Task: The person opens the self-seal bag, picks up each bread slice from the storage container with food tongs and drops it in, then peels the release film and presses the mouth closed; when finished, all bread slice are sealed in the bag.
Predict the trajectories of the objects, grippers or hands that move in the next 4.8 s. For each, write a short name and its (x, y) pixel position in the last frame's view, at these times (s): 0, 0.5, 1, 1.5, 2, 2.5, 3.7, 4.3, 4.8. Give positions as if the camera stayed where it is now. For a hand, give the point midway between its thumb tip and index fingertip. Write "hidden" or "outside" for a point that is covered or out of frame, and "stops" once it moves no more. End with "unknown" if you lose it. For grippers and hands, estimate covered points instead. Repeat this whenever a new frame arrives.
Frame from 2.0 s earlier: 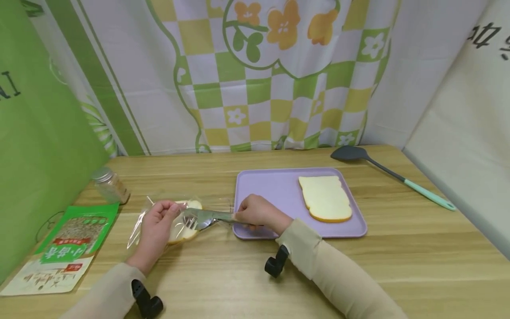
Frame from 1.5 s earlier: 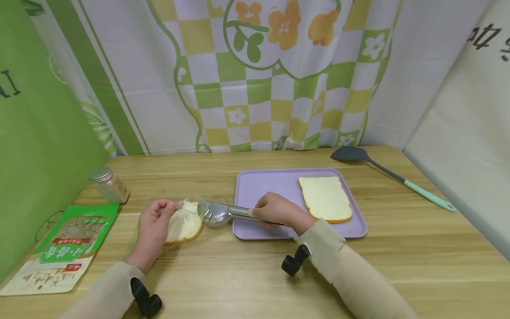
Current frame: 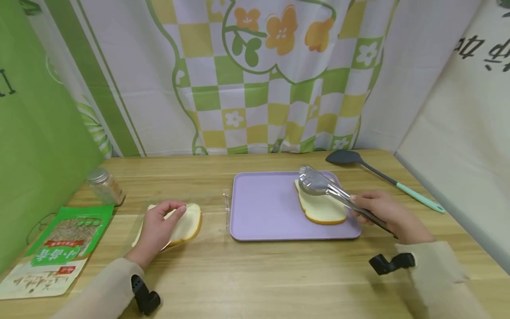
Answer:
metal food tongs: (341, 197) (372, 200) (367, 198) (365, 205) (368, 209) (369, 206) (346, 190) (324, 192) (323, 198)
white bread slice: (321, 201) (321, 201) (321, 201) (321, 201) (321, 201) (319, 199) (305, 195) (297, 198) (290, 200)
right hand: (351, 202) (382, 202) (378, 206) (372, 211) (370, 215) (370, 211) (354, 200) (340, 205) (335, 209)

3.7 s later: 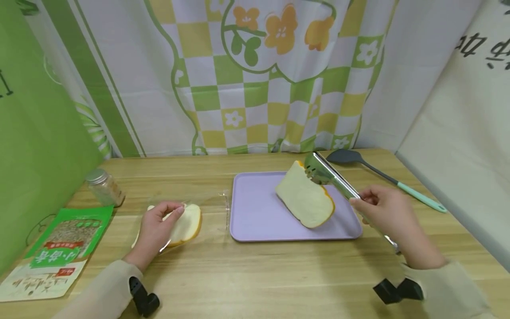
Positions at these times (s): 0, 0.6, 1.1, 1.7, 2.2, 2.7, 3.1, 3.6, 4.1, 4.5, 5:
metal food tongs: (347, 191) (324, 192) (324, 198) (325, 204) (328, 211) (327, 222) (329, 221) (333, 207) (321, 200) (301, 207) (282, 217)
white bread slice: (305, 195) (297, 199) (290, 200) (291, 199) (293, 197) (293, 197) (295, 195) (300, 187) (281, 186) (259, 195) (240, 211)
right hand: (355, 200) (341, 205) (335, 209) (336, 216) (340, 222) (335, 228) (335, 229) (343, 214) (330, 205) (309, 210) (292, 220)

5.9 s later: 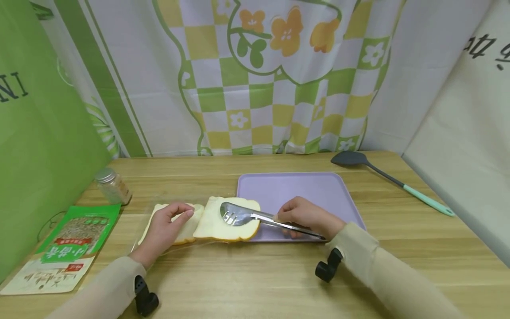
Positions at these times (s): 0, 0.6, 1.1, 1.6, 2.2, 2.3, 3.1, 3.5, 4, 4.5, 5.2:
metal food tongs: (269, 220) (257, 216) (249, 214) (245, 211) (250, 213) (257, 217) (248, 221) (246, 221) (242, 218) (240, 223) (236, 224)
white bread slice: (228, 220) (217, 220) (209, 221) (204, 218) (205, 221) (205, 221) (193, 221) (191, 224) (186, 221) (185, 223) (179, 225)
right hand: (279, 221) (266, 217) (260, 216) (255, 213) (261, 218) (267, 219) (258, 222) (259, 222) (255, 221) (251, 225) (247, 224)

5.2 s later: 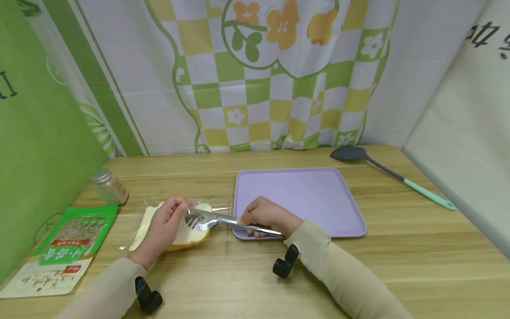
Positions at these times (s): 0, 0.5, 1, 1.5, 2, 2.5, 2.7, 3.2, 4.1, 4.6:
metal food tongs: (233, 222) (234, 221) (234, 219) (235, 223) (234, 223) (225, 227) (225, 226) (242, 219) (290, 211) (320, 209)
white bread slice: (176, 225) (178, 226) (177, 226) (176, 227) (175, 227) (164, 230) stops
right hand: (245, 222) (247, 223) (249, 220) (246, 222) (244, 223) (233, 227) (234, 226) (255, 221) (301, 214) (330, 213)

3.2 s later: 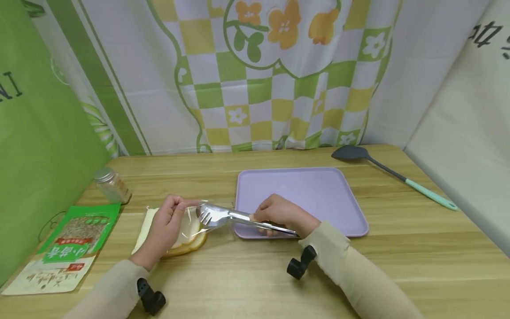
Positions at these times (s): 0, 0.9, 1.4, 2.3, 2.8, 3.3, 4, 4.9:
metal food tongs: (244, 218) (292, 211) (322, 209) (372, 211) (395, 209) (406, 206) (399, 208) (396, 210)
left hand: (191, 206) (195, 207) (196, 207) (196, 208) (197, 208) (198, 208) (198, 209) (203, 213)
right hand: (256, 221) (303, 213) (331, 213) (382, 215) (402, 213) (409, 211) (404, 212) (406, 203)

